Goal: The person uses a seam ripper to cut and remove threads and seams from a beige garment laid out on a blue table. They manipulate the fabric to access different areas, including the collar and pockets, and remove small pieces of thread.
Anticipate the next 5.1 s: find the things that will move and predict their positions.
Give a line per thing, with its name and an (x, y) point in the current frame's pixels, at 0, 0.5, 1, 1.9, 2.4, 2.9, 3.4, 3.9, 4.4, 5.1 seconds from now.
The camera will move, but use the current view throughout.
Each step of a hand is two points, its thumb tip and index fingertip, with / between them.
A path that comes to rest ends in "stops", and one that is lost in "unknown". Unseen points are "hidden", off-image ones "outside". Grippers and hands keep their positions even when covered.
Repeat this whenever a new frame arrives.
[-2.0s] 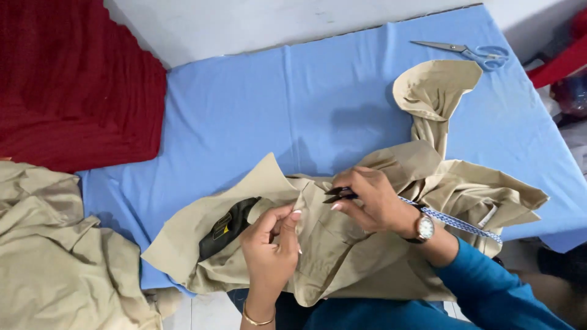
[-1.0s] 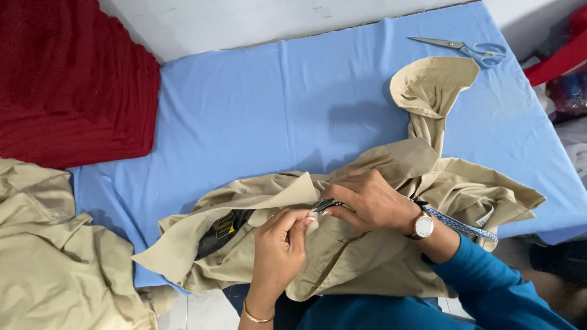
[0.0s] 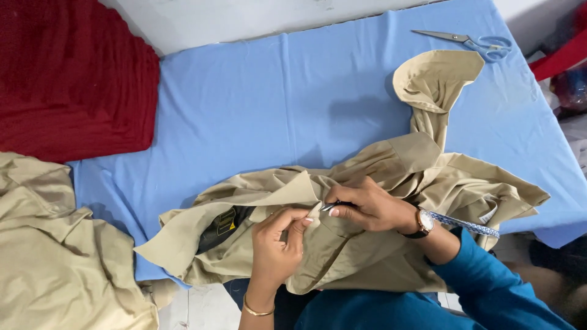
beige collared shirt: (356, 238) (346, 222) (348, 215) (348, 211) (343, 216) (344, 233) (342, 231) (337, 242) (336, 244) (351, 197)
black thread snips with braided cord: (335, 205) (373, 185) (384, 179) (378, 180) (371, 185) (287, 196) (276, 201) (272, 207) (286, 200) (305, 206)
left hand: (302, 217)/(311, 221) (296, 222)/(297, 226) (285, 224)/(282, 225) (197, 186)/(198, 190) (181, 193)/(193, 192) (269, 219)/(257, 190) (277, 215)/(260, 188) (283, 217)/(262, 192) (287, 219)/(255, 195) (266, 220)/(268, 244)
right hand: (334, 213)/(330, 212) (353, 192)/(361, 186) (364, 177)/(361, 173) (359, 181)/(357, 174) (354, 187)/(351, 176) (281, 206)/(282, 195) (276, 209)/(282, 194) (278, 209)/(297, 207) (286, 200)/(300, 197) (297, 211)/(296, 201)

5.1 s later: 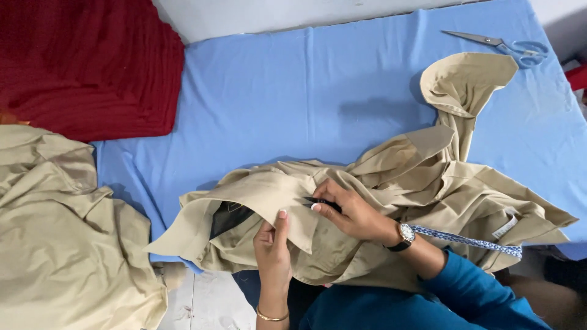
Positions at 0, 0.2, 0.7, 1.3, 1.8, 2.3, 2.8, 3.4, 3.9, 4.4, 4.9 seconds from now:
beige collared shirt: (371, 197) (377, 198) (376, 199) (379, 200) (378, 198) (378, 198) (383, 198) (373, 202) (383, 217) (395, 210) (393, 212)
black thread snips with braided cord: (323, 203) (316, 198) (311, 200) (320, 201) (316, 203) (321, 202) (344, 203) (341, 270) (375, 133) (347, 214) (342, 217)
left hand: (284, 214)/(284, 237) (283, 215)/(279, 244) (290, 221)/(291, 247) (290, 221)/(284, 250) (292, 224)/(300, 236) (293, 225)/(289, 251) (266, 229)/(262, 223) (217, 200)/(205, 229) (306, 208)/(286, 240) (321, 217)/(325, 239) (312, 223)/(325, 234)
right hand: (316, 207)/(315, 196) (311, 204)/(314, 189) (306, 206)/(310, 193) (312, 202)/(316, 197) (310, 208)/(314, 197) (312, 206)/(315, 201) (344, 206)/(319, 193) (325, 266)/(316, 246) (354, 136)/(372, 121) (345, 221)/(349, 208) (337, 222)/(343, 212)

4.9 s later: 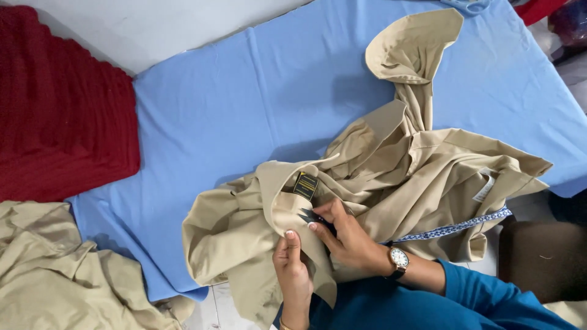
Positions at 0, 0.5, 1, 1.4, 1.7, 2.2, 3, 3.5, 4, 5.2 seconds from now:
beige collared shirt: (367, 202) (367, 203) (365, 203) (365, 205) (365, 206) (364, 205) (371, 196) (365, 199) (340, 207) (336, 212)
black thread snips with braided cord: (317, 219) (314, 223) (316, 227) (314, 229) (321, 221) (363, 271) (339, 198) (337, 203) (351, 163) (344, 177)
left hand: (289, 232)/(306, 239) (290, 235)/(293, 258) (288, 236)/(290, 260) (289, 238)/(300, 227) (289, 238)/(291, 261) (285, 237)/(290, 261) (273, 241)/(282, 257) (352, 274)/(312, 219) (278, 281)/(281, 268) (301, 272)/(288, 267)
right hand: (313, 226)/(318, 213) (313, 230)/(322, 218) (314, 229)/(320, 222) (292, 231)/(288, 220) (308, 220)/(306, 223) (350, 286)/(364, 273) (323, 191)/(338, 214) (324, 204)/(321, 205) (328, 166)/(355, 181) (321, 183)/(355, 187)

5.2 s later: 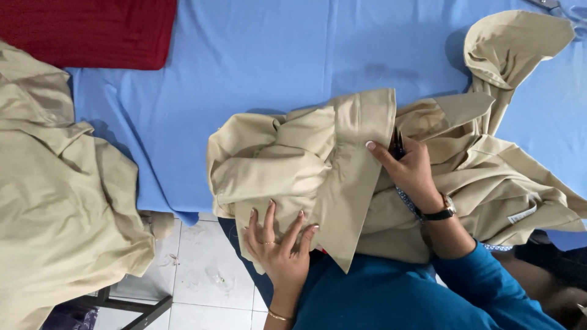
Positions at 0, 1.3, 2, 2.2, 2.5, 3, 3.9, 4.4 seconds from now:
beige collared shirt: (376, 179) (371, 176) (377, 165) (386, 166) (388, 172) (388, 173) (390, 174) (392, 175)
black thread snips with braided cord: (398, 147) (387, 185) (388, 180) (381, 197) (349, 230) (348, 232) (355, 229) (356, 230)
left hand: (315, 226)/(305, 217) (184, 275)/(164, 290) (301, 234)/(296, 219) (308, 231)/(284, 268) (314, 231)/(291, 268) (322, 230)/(312, 267) stops
right hand: (370, 145)/(405, 161) (361, 184)/(382, 198) (366, 177)/(386, 176) (362, 209)/(379, 188) (343, 242)/(348, 223) (344, 241)/(349, 223) (347, 239)/(353, 223) (348, 239)/(355, 224)

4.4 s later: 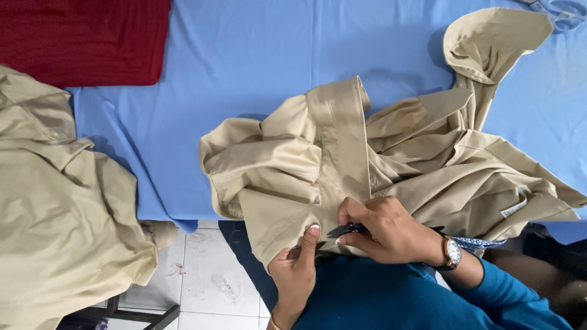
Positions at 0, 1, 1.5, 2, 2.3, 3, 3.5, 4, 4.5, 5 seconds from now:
black thread snips with braided cord: (346, 229) (343, 231) (342, 231) (345, 229) (342, 232) (370, 230) (371, 207) (365, 205) (361, 209) (359, 209)
left hand: (316, 232)/(308, 270) (316, 232)/(316, 261) (318, 233)/(321, 253) (317, 235)/(323, 252) (318, 234)/(320, 255) (346, 268)/(338, 244) (327, 219)/(325, 215) (333, 218)/(332, 214) stops
right hand: (338, 238)/(345, 223) (335, 242)/(342, 227) (334, 240)/(344, 228) (339, 241)/(346, 227) (335, 243)/(342, 227) (350, 221)/(344, 219) (342, 220)/(345, 221) (357, 216)/(354, 203) stops

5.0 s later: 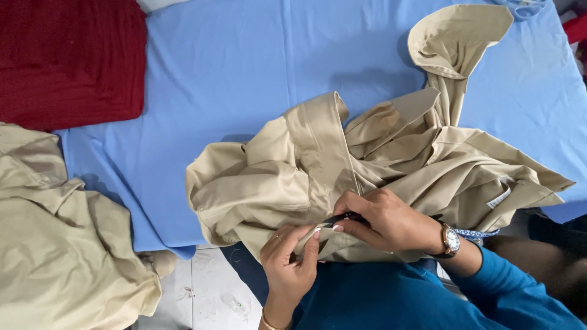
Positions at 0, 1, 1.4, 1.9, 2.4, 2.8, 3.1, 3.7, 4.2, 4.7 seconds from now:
beige collared shirt: (369, 178) (369, 176) (368, 176) (372, 171) (334, 195) (348, 194) (346, 191) (346, 189) (340, 190) (348, 190)
black thread snips with braided cord: (342, 218) (347, 215) (345, 216) (391, 209) (445, 165) (404, 153) (344, 140) (399, 156) (461, 175) (354, 145)
left hand: (318, 232)/(318, 227) (318, 232)/(317, 228) (318, 233)/(318, 229) (340, 270)/(326, 241) (125, 247)/(129, 252) (170, 256)/(143, 249) (249, 229)/(217, 210) (263, 224)/(268, 236) (261, 222)/(262, 226) (263, 212)/(266, 208)
right hand: (338, 225)/(338, 217) (339, 222)/(340, 216) (337, 223)/(341, 217) (376, 224)/(371, 216) (423, 158)/(409, 162) (371, 153)/(370, 141) (331, 146)/(340, 150) (493, 258)/(516, 272) (431, 170)/(430, 188) (335, 147)/(358, 152)

